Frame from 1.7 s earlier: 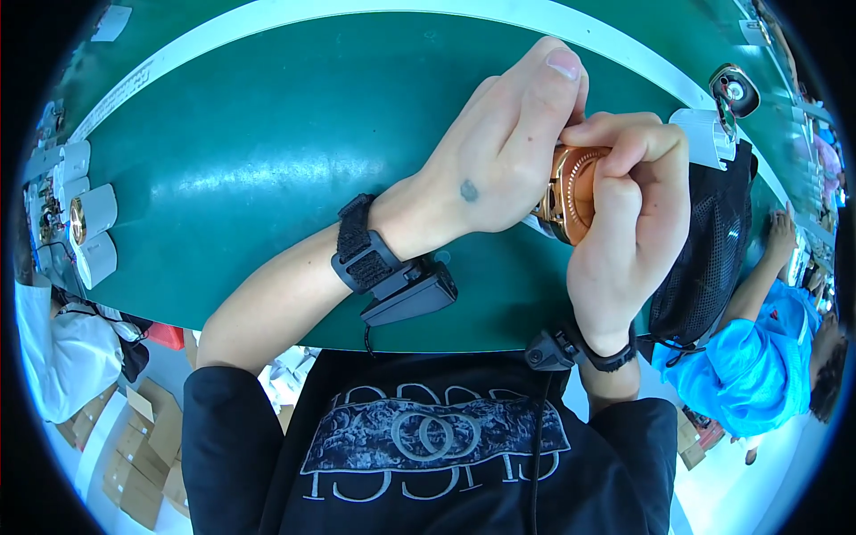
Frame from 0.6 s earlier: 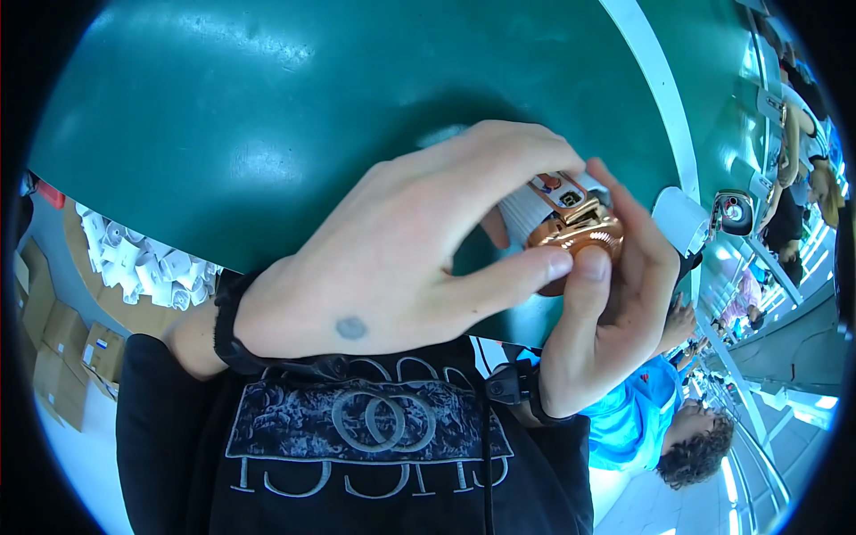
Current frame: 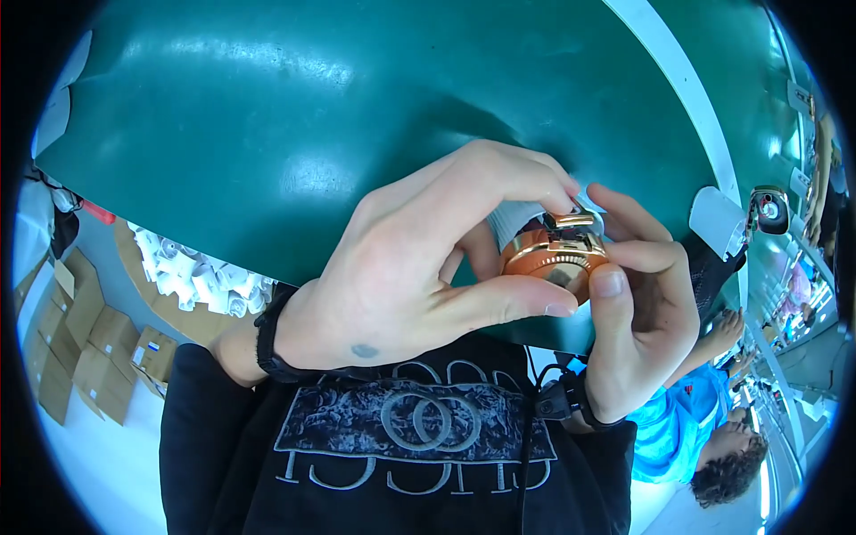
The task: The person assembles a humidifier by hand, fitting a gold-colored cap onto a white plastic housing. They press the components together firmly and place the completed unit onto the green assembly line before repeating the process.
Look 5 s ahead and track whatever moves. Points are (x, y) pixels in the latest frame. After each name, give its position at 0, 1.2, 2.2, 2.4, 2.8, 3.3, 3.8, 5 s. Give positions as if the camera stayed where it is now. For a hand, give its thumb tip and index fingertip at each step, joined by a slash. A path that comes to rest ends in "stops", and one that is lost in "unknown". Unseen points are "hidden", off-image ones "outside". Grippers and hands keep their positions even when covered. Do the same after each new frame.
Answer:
white humidifier with gold cap: (548, 247) (557, 229) (560, 218) (557, 214) (535, 245) (549, 241) (534, 271) (503, 352)
left hand: (537, 305)/(561, 193) (543, 273)/(563, 168) (574, 233)/(560, 175) (556, 221)/(554, 156) (531, 222)/(561, 155) (553, 196)/(594, 172) (547, 246)/(573, 204) (470, 390)/(534, 308)
right hand: (587, 268)/(604, 250) (607, 230)/(610, 228) (609, 215)/(617, 185) (591, 197)/(604, 177) (543, 247)/(571, 209) (562, 213)/(579, 185) (562, 248)/(570, 205) (506, 394)/(517, 320)

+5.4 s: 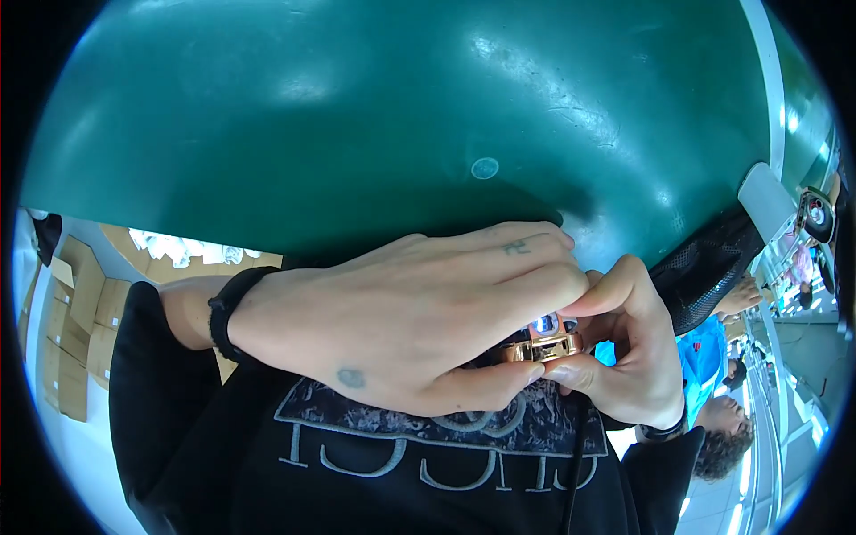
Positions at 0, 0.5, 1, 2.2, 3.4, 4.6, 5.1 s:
white humidifier with gold cap: (538, 334) (528, 324) (547, 302) (543, 304) (537, 307) (517, 330) (513, 332)
left hand: (508, 369)/(577, 296) (490, 389)/(574, 284) (492, 320)/(582, 268) (517, 360)/(582, 280) (510, 369)/(575, 288) (488, 368)/(546, 305) (509, 369)/(554, 276)
right hand: (537, 371)/(560, 300) (520, 389)/(579, 307) (546, 340)/(617, 298) (544, 333)/(593, 294) (511, 369)/(586, 303) (513, 378)/(510, 270) (490, 383)/(506, 246)

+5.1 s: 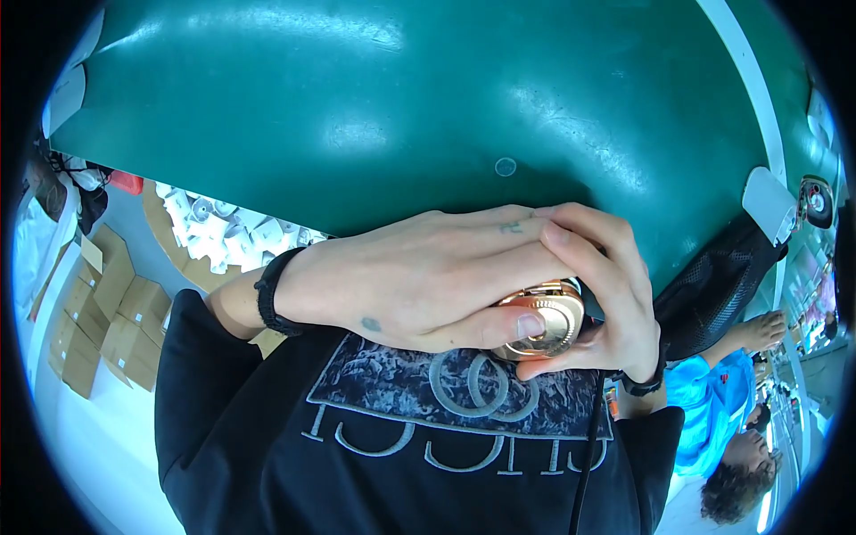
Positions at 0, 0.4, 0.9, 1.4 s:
white humidifier with gold cap: (538, 314) (540, 320) (557, 274) (560, 249)
left hand: (533, 343)/(574, 268) (524, 381)/(568, 281) (560, 356)/(570, 197) (563, 361)/(539, 161)
right hand: (515, 373)/(531, 232) (520, 365)/(539, 258) (524, 352)/(562, 210) (515, 347)/(572, 189)

